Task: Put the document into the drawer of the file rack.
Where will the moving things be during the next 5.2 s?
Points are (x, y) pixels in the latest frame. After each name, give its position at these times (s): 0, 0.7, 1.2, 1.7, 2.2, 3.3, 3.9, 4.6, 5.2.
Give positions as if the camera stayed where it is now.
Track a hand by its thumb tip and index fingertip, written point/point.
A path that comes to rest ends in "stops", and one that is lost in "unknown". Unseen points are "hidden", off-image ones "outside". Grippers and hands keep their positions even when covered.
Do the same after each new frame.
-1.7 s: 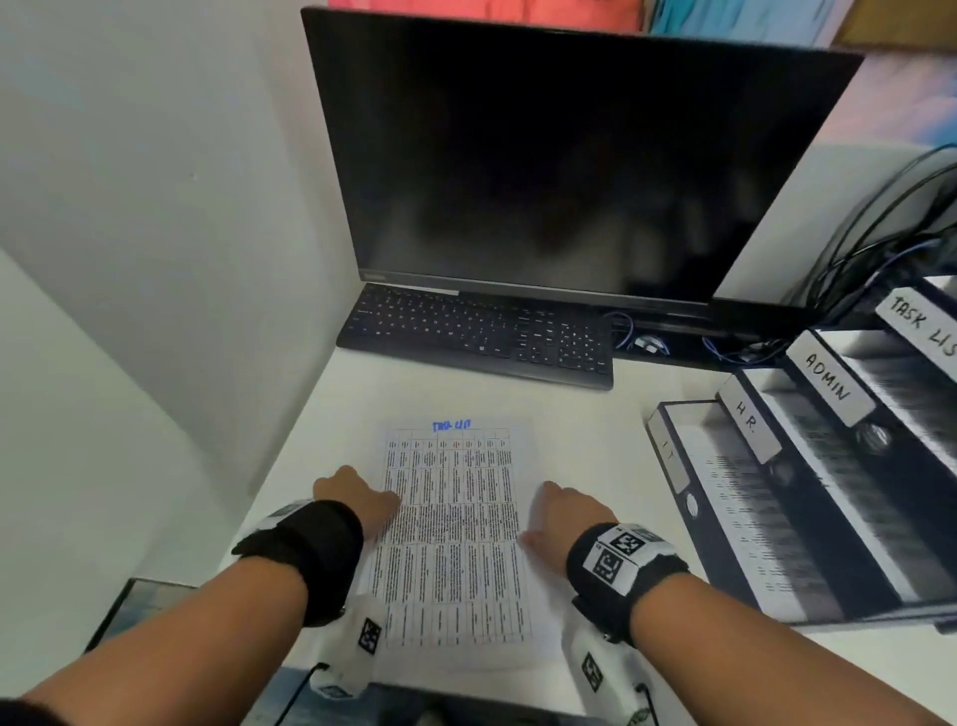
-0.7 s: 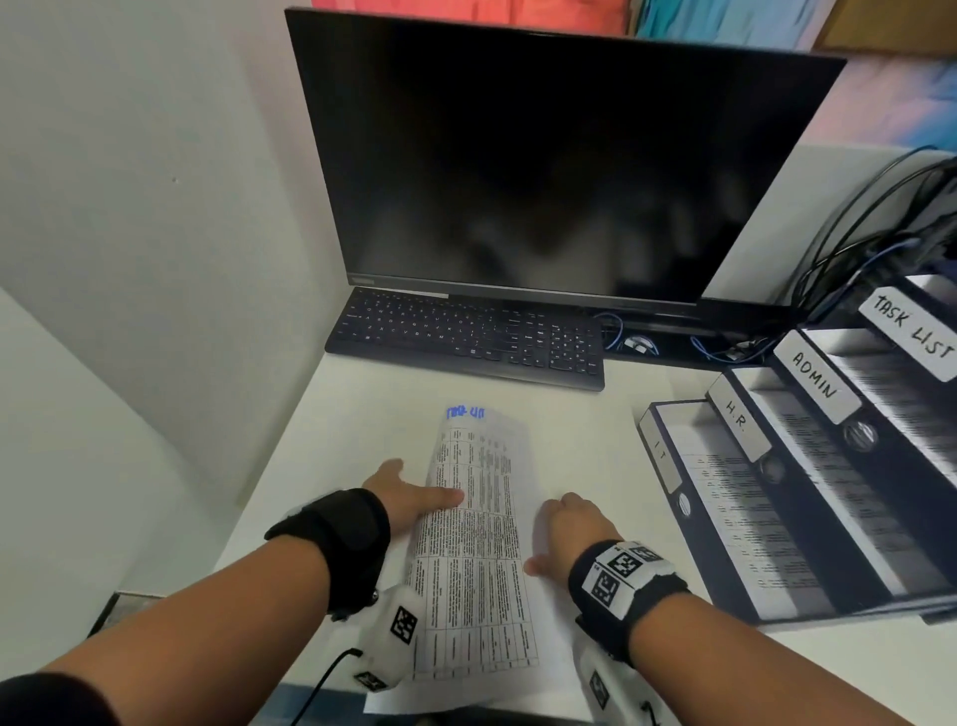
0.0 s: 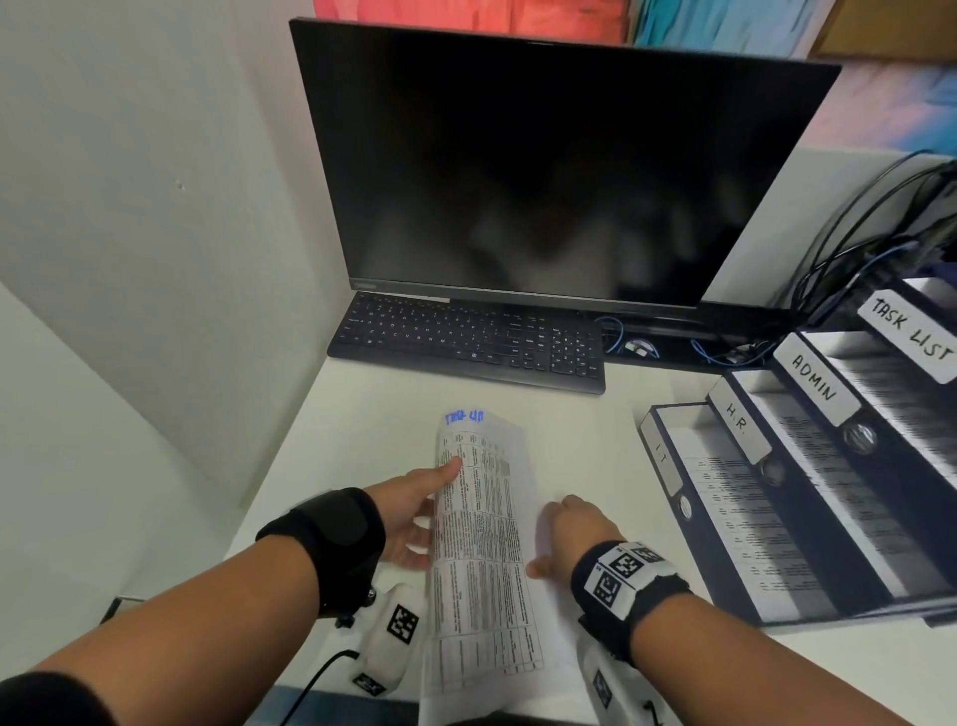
printed task list sheet: (486, 557) (461, 522) (559, 472) (646, 390) (849, 330) outside outside outside outside
left hand: (462, 461)/(468, 500) (431, 441)/(433, 419) (474, 397)/(441, 301) (550, 319)/(559, 326) (696, 295)/(728, 283) (939, 317)/outside outside outside outside
right hand: (524, 559)/(553, 511) (527, 550)/(559, 499) (646, 413)/(649, 420) (891, 385)/(889, 382) outside outside outside outside outside

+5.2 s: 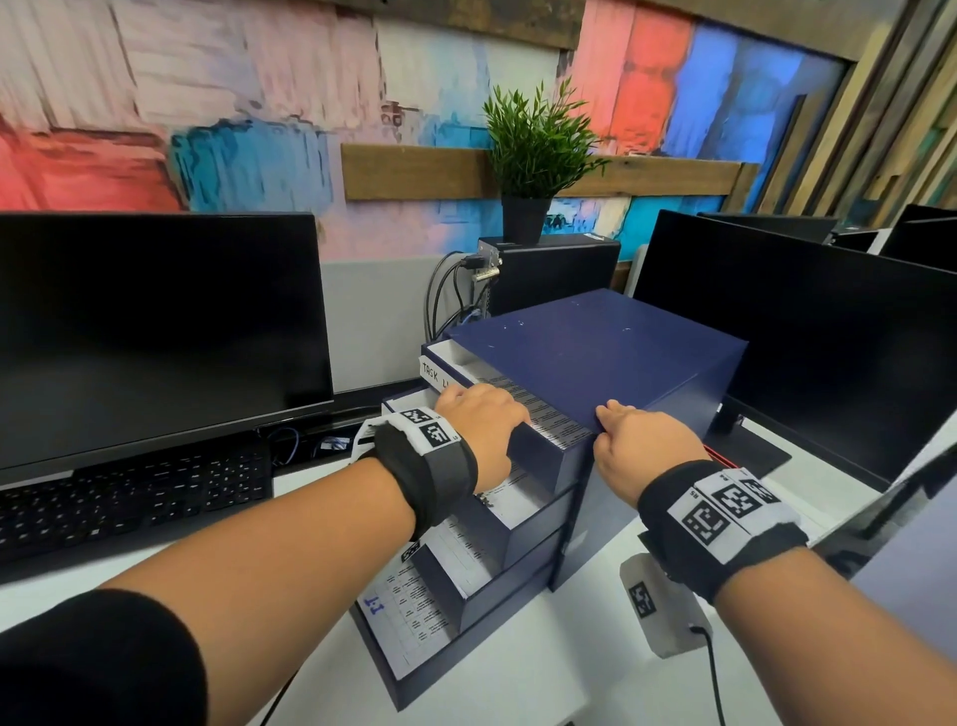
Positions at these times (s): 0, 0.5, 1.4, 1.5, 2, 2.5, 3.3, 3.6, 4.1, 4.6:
blue drawer labelled ADMIN: (490, 503) (490, 503) (490, 503) (490, 503) (490, 503) (490, 503) (490, 503) (490, 503) (490, 503) (465, 468)
left hand: (502, 448)/(531, 418) (500, 456)/(523, 442) (402, 525)/(407, 464) (388, 545)/(400, 490) (398, 595)/(413, 508) (383, 598)/(416, 518) (443, 452)/(462, 395) (454, 456)/(484, 394) (493, 456)/(491, 403) (434, 490)/(431, 448)
right hand: (602, 423)/(598, 408) (604, 435)/(598, 408) (617, 426)/(601, 401) (612, 425)/(603, 414) (553, 433)/(594, 435) (550, 448)/(593, 419) (548, 442)/(594, 419) (558, 439)/(597, 417) (581, 420)/(604, 432) (601, 466)/(599, 403)

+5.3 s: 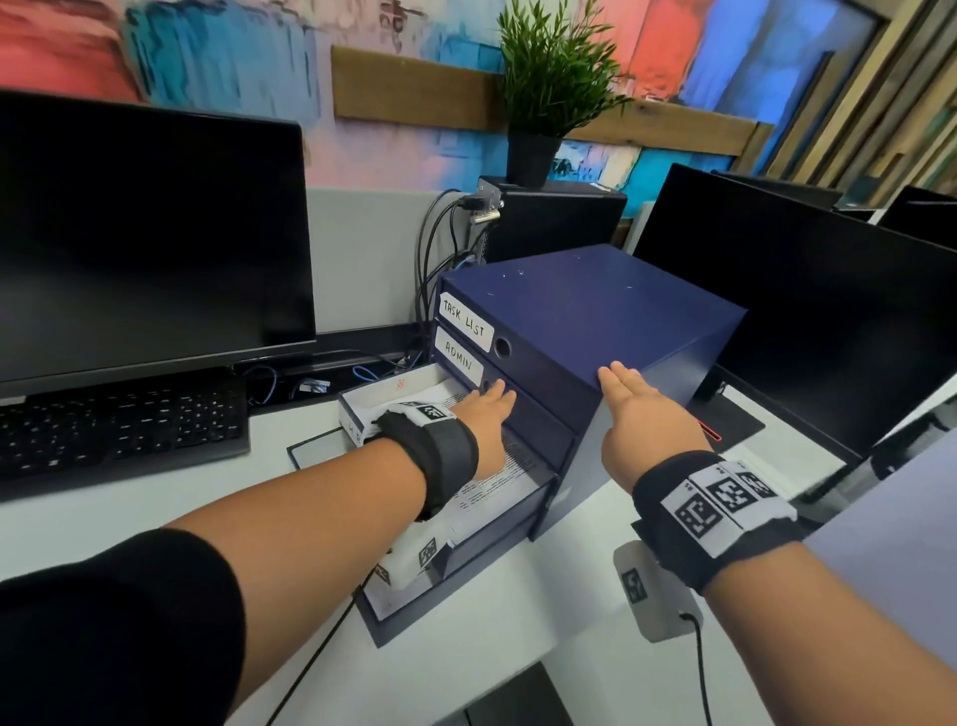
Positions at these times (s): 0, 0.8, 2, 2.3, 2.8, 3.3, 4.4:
blue drawer labelled H.R.: (456, 472) (427, 459) (487, 429) stops
blue drawer labelled I.T.: (404, 569) (404, 569) (396, 518) (397, 516) (409, 508) (443, 484) (475, 460)
left hand: (485, 443)/(513, 384) (372, 481)/(396, 461) (340, 522)/(318, 467) (340, 525)/(310, 471) (350, 519)/(326, 481) (415, 485)/(398, 462) (470, 515)/(482, 456)
right hand: (624, 420)/(599, 353) (474, 588)/(463, 547) (526, 517)/(515, 489) (529, 501)/(582, 501) (536, 477)/(575, 488) (596, 444)/(607, 382) (618, 435)/(593, 371)

